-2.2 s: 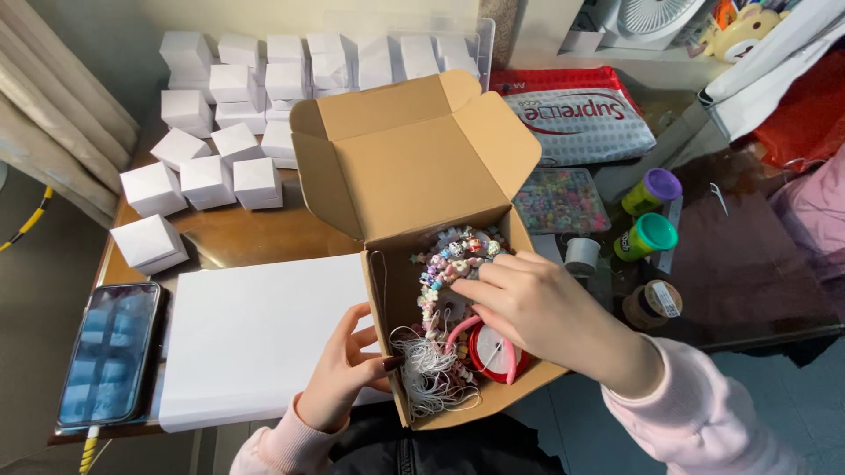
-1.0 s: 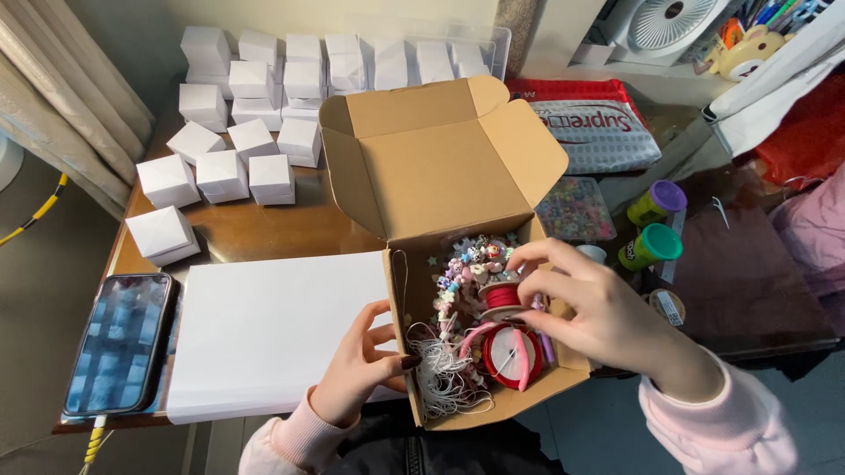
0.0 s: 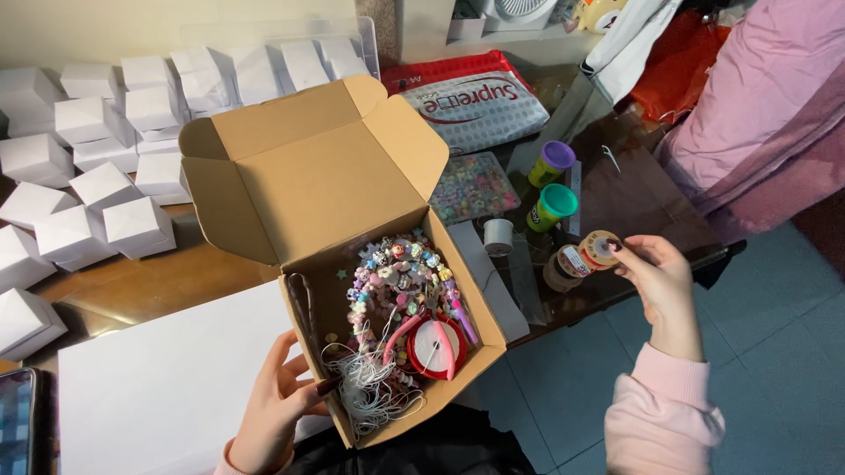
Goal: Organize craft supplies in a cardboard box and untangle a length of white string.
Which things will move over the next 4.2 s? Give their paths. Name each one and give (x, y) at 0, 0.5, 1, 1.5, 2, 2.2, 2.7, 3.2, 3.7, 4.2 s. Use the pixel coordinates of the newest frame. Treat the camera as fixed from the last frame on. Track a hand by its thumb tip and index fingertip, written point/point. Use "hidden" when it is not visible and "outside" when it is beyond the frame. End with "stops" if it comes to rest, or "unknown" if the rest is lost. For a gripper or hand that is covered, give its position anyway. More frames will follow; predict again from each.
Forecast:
bundle of white string: (370, 385) (370, 385) (368, 393) (363, 379) (473, 299) (516, 259) (566, 204) (599, 245) (532, 264) (532, 264)
red ribbon spool with white center: (434, 347) (434, 347) (434, 347) (434, 347) (434, 347) (434, 347) (434, 347) (434, 347) (434, 347) (438, 329)
right hand: (615, 248)/(625, 245) (607, 245)/(613, 243) (399, 417)/(376, 378) (384, 352)/(381, 355) (499, 274)/(505, 266) (536, 245)/(556, 215) (621, 175)/(635, 174) (628, 241)/(638, 234) (457, 360)/(470, 329) (454, 357)/(441, 321)

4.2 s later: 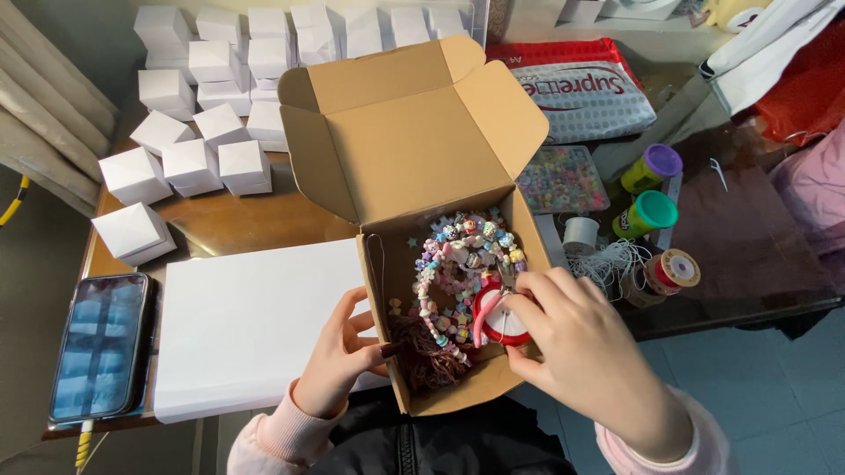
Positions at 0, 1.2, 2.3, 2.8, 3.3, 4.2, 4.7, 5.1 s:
cardboard box: (436, 231) (428, 233) (451, 226) (449, 205) (518, 130) (586, 32) outside (599, 1)
red ribbon spool with white center: (504, 314) (730, 298) (699, 294) stops
left hand: (391, 348)/(388, 296) (383, 340)/(385, 296) (397, 347)/(388, 286) (406, 322)/(393, 262) (404, 323)/(402, 266) (384, 319)/(399, 288) (388, 302)/(391, 290) (389, 303)/(395, 289)
right hand: (515, 345)/(509, 306) (741, 314)/(747, 311) (569, 356)/(554, 301) (546, 342)/(542, 298) (588, 295)/(592, 257) (660, 139)/(646, 146) (723, 140)/(714, 146) (640, 89)/(624, 96)

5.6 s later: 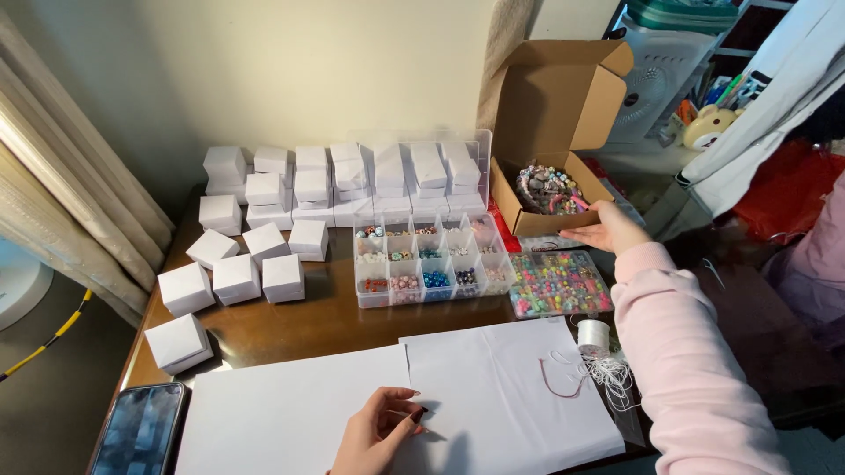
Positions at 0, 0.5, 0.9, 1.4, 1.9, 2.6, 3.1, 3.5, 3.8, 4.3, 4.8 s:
left hand: (411, 416)/(415, 399) (409, 417)/(416, 400) (396, 461)/(385, 402) (404, 464)/(396, 392) (462, 348)/(480, 321) (485, 391)/(489, 316) (480, 397)/(507, 355) (486, 388)/(495, 324) (483, 374)/(494, 321) (463, 356)/(456, 359) (460, 364)/(468, 353)
right hand: (591, 211)/(583, 222) (595, 193)/(643, 175) (533, 343)/(543, 359) (432, 343)/(420, 334) (464, 296)/(450, 276) (520, 268)/(458, 253) (525, 267)/(464, 251) (532, 266)/(469, 246) (524, 268)/(462, 250) (489, 277)/(471, 285) (471, 293)/(472, 272)

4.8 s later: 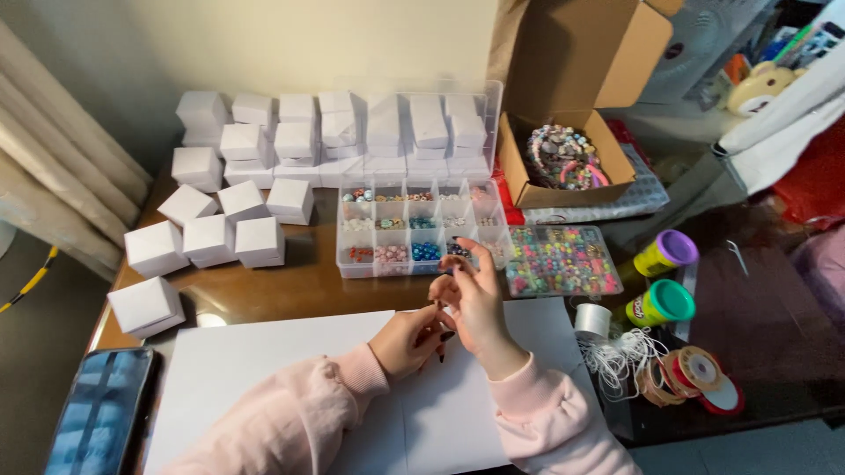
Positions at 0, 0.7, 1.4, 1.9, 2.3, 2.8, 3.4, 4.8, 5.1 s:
tan spool of red thread: (692, 371) (692, 371) (698, 371) (610, 351) (451, 341) (448, 322) (437, 299) (450, 303) (453, 306)
left hand: (442, 341)/(451, 330) (436, 352)/(457, 344) (443, 351)/(455, 344) (448, 342)/(447, 346) (423, 308)/(450, 319) (433, 308)/(441, 312) (417, 290)/(430, 290) (436, 316)/(434, 293) (440, 320)/(434, 303)
right hand: (459, 267)/(462, 244) (597, 322)/(604, 304) (687, 386)/(734, 360) (596, 376)/(636, 335) (457, 367)/(455, 315) (449, 347)/(460, 288) (456, 335)/(472, 276) (448, 338)/(453, 331) (448, 337)/(454, 339)

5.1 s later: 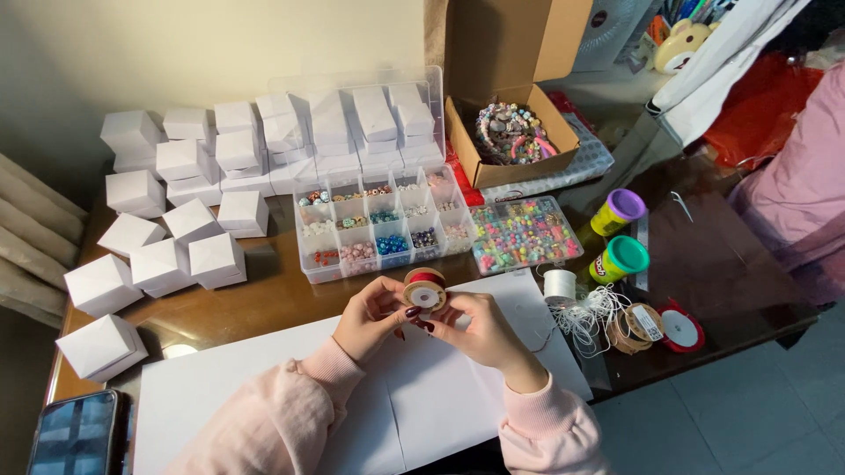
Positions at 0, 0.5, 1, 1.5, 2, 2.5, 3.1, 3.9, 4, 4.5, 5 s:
tan spool of red thread: (425, 292) (432, 292) (650, 268) (682, 277) stops
bundle of white string: (589, 318) (589, 318) (589, 318) (589, 318) (589, 318) (596, 318) (606, 304) (402, 316) (390, 312) (402, 279) (396, 280)
left hand: (415, 308)/(407, 292) (421, 313)/(415, 298) (430, 332)/(426, 316) (422, 329)/(428, 320) (421, 328)/(428, 320) (422, 328)/(427, 319) (430, 330)/(432, 319) (395, 289)/(414, 287) (380, 296)/(407, 294) (412, 296)/(400, 278) (407, 295)/(394, 279)
right hand: (424, 322)/(431, 323) (435, 307)/(447, 279) (653, 281)/(682, 257) (691, 279)/(698, 276) (618, 327)/(636, 289) (614, 323)/(630, 287) (633, 290)/(629, 282) (427, 282)/(420, 279) (412, 276)/(407, 273) (423, 255)/(418, 243) (414, 274)/(399, 264)

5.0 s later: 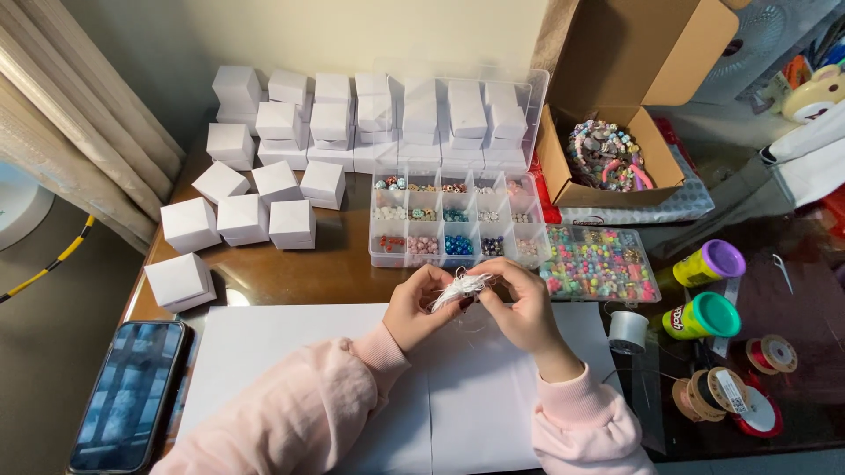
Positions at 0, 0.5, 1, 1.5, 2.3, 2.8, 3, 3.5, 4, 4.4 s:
left hand: (465, 306)/(455, 286) (456, 293)/(455, 285) (460, 296)/(455, 285) (460, 297)/(453, 291) (450, 292)/(452, 288) (458, 296)/(454, 290) (454, 293)/(453, 288) (457, 295)/(454, 291) (456, 298)/(455, 290) (467, 303)/(456, 285)
right hand: (480, 288)/(468, 275) (497, 271)/(491, 261) (472, 288)/(477, 274) (472, 288)/(470, 285) (478, 285)/(479, 280) (470, 290)/(470, 286) (475, 287)/(473, 283) (472, 289)/(473, 284) (480, 279)/(476, 274) (473, 283)/(467, 282)

